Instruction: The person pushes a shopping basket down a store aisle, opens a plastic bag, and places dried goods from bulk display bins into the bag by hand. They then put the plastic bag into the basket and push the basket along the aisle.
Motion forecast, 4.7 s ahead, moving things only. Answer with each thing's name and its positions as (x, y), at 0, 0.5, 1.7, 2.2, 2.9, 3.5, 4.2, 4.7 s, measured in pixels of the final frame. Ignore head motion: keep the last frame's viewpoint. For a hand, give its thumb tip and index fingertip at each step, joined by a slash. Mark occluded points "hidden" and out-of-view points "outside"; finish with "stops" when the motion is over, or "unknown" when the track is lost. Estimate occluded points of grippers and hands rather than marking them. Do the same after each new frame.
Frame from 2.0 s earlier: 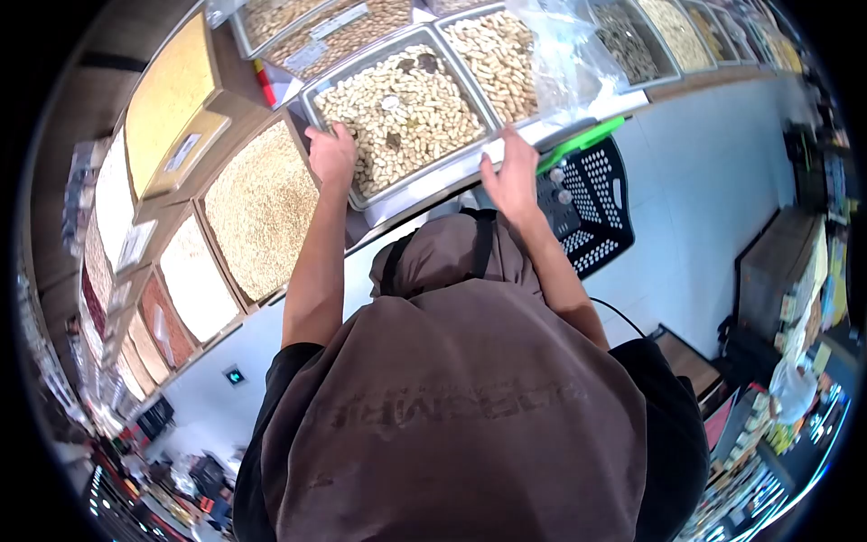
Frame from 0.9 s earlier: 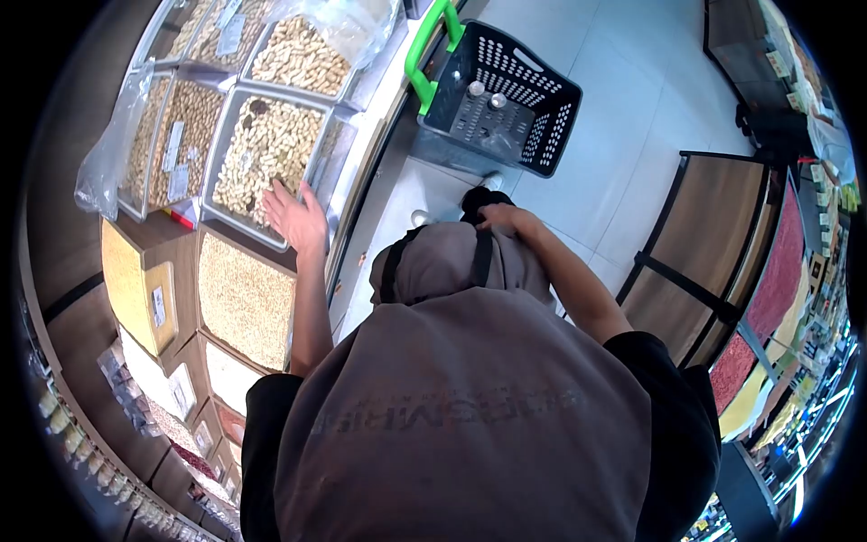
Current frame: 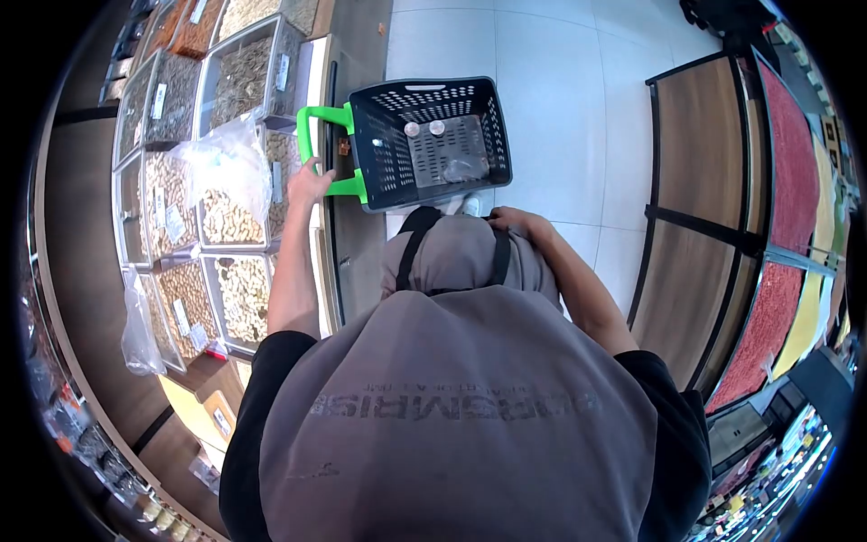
black shopping basket with green handle: (423, 144) (448, 116) (444, 56) (438, 39) (425, 23) (422, 4) outside outside
left hand: (331, 171)/(318, 156) (405, 172)/(391, 158) (417, 110)/(417, 107) (428, 79)/(420, 83) (418, 49)/(413, 47) (386, 17)/(389, 17) outside outside
right hand: (485, 225)/(490, 223) (448, 196)/(452, 169) (456, 96)/(465, 96) (463, 64)/(469, 64) (462, 34)/(467, 36) (427, 9)/(436, 12) outside outside

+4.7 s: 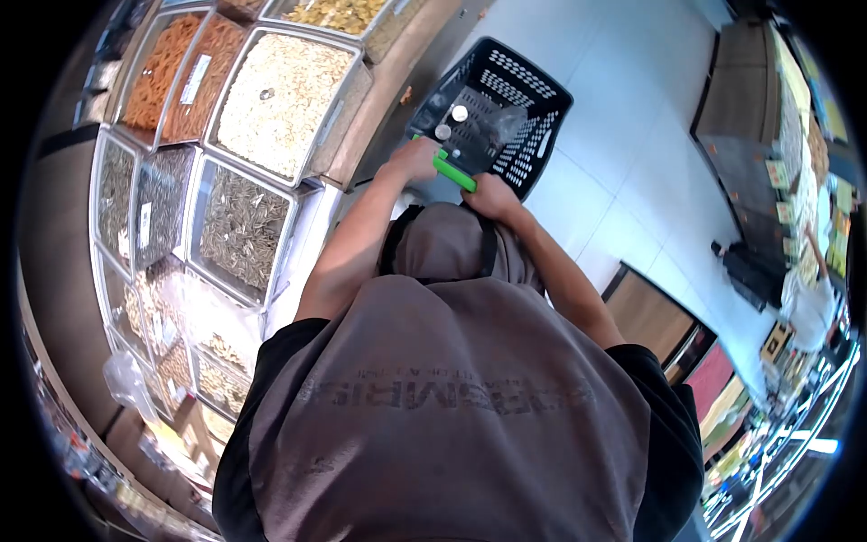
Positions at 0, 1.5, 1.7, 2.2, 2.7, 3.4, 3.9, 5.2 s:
black shopping basket with green handle: (492, 119) (516, 85) (518, 84) (518, 66) (534, 33) (553, 32) (559, 33) outside
left hand: (431, 167)/(435, 160) (495, 151)/(494, 141) (497, 152)/(489, 145) (491, 127)/(486, 121) (498, 46)/(502, 39) (510, 18)/(501, 15) (508, 8)/outside outside
right hand: (465, 193)/(472, 192) (514, 165)/(514, 162) (517, 162)/(517, 157) (515, 137)/(511, 135) (513, 70)/(522, 74) (506, 21)/(505, 31) (526, 47)/(523, 52) outside

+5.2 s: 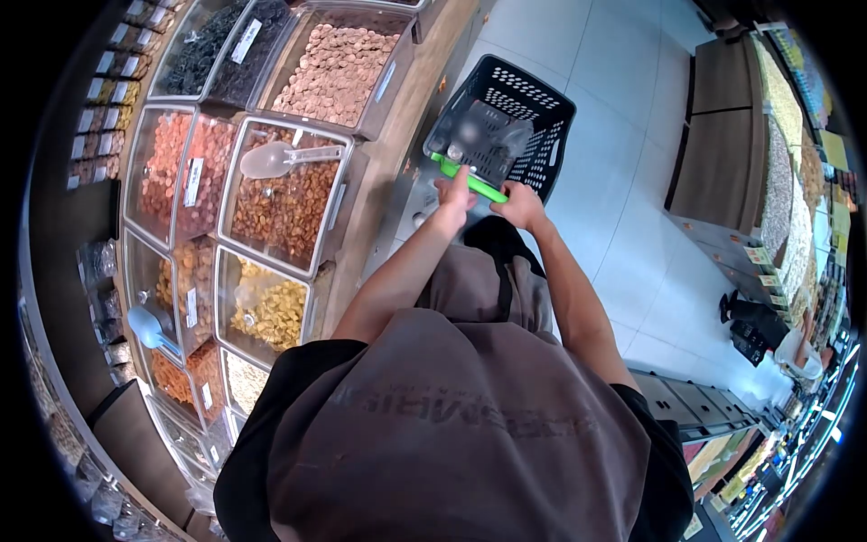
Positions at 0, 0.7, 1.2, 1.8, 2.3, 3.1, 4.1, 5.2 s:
black shopping basket with green handle: (499, 133) (549, 103) (558, 80) (530, 62) (530, 66) (525, 55) stops
clear plastic bag: (511, 141) (511, 141) (511, 141) (511, 141) (511, 141) (511, 141) (506, 121) (553, 109)
left hand: (465, 167)/(451, 176) (514, 86)/(514, 92) (518, 11)/(520, 25) outside (525, 35)/(521, 25) (578, 143)/(574, 142) (522, 93)/(517, 97) (580, 63)/(587, 72)
right hand: (494, 207)/(507, 201) (510, 115)/(516, 114) (508, 47)/(511, 62) (521, 77)/(526, 86) (548, 93)/(549, 100) (570, 122)/(565, 130) (527, 106)/(536, 101) (610, 111)/(588, 65)

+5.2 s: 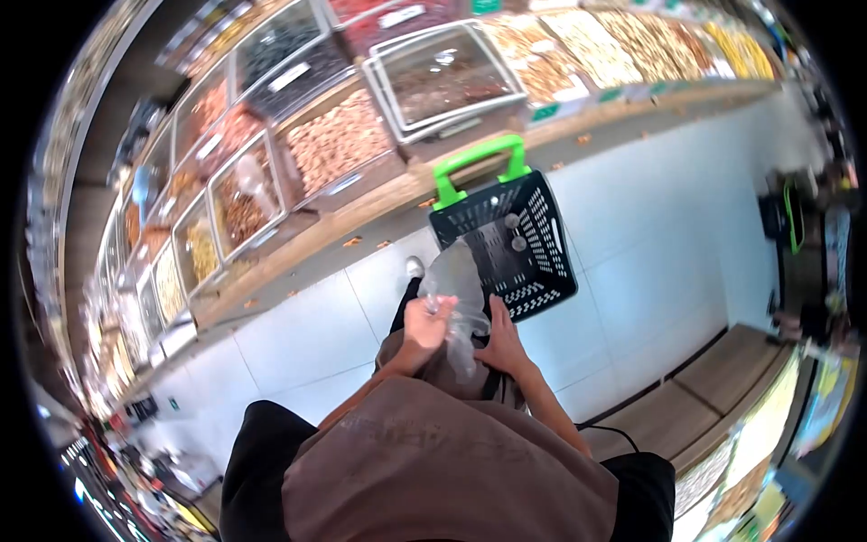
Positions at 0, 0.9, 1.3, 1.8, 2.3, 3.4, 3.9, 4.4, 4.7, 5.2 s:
clear plastic bag: (457, 301) (258, 169) (281, 188) (315, 165) (310, 151) (280, 134) (223, 103) (227, 123) (132, 182) (192, 205)
left hand: (453, 297)/(456, 308) (225, 259)/(261, 222) (259, 199)/(291, 194) (278, 171)/(301, 164) (283, 175)/(301, 171) (230, 155)/(236, 161) (180, 141)/(187, 143) (192, 165)/(198, 166) (112, 223)/(108, 212) (220, 240)/(218, 232)
right hand: (471, 348)/(496, 296) (243, 185)/(256, 188) (291, 157)/(283, 177) (333, 137)/(327, 152) (315, 129)/(305, 146) (331, 95)/(336, 101) (272, 48)/(279, 51) (272, 57)/(279, 58) (201, 78)/(204, 77) (223, 181)/(231, 187)

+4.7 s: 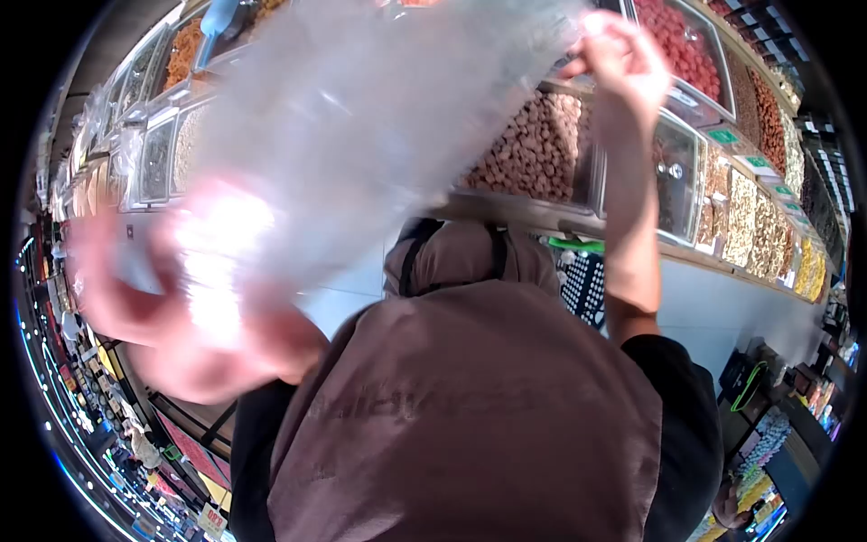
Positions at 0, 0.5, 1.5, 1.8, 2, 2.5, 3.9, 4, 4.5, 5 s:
clear plastic bag: (366, 129) (342, 108) (283, 127) (299, 126) (304, 123) (307, 126) stops
clear bin lid with knob: (669, 173) (669, 173) (669, 173) (669, 173) (669, 173) (669, 173) (669, 173) (660, 166) (652, 172) (562, 135)
left hand: (277, 274)/(260, 231) (359, 196)/(359, 179) (203, 136)/(188, 125) (320, 126)/(315, 100) (322, 118)/(317, 92) (364, 133)/(358, 103) (481, 165)/(490, 146) (477, 166)/(482, 141) (474, 166)/(467, 141) (475, 157)/(459, 124)
right hand: (595, 28)/(586, 20) (399, 109)/(391, 113) (335, 103)/(358, 83) (322, 153)/(333, 117) (334, 152)/(345, 116) (364, 184)/(383, 161) (662, 179)/(683, 183) (668, 170)/(688, 176) (658, 159)/(670, 169) (570, 119)/(581, 125)

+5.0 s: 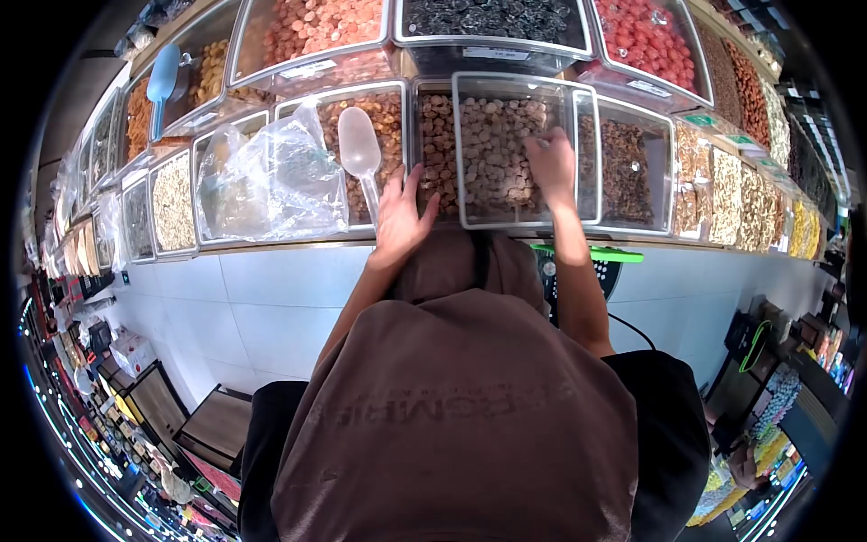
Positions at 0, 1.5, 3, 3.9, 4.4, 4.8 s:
black shopping basket with green handle: hidden hidden (585, 298) (583, 310) (586, 317) (581, 317)
clear bin lid with knob: (526, 152) (491, 151) stops
left hand: (435, 197)/(415, 165) (445, 173)/(434, 134) (486, 199)/(478, 169) (415, 356)/(412, 353) (520, 366)/(520, 365) (521, 366)/(520, 351)
right hand: (530, 137)/(544, 139) (497, 140)/(501, 150) (576, 259)/(585, 259) (548, 329)/(545, 329) (539, 364)/(538, 365) (532, 368)/(535, 373)

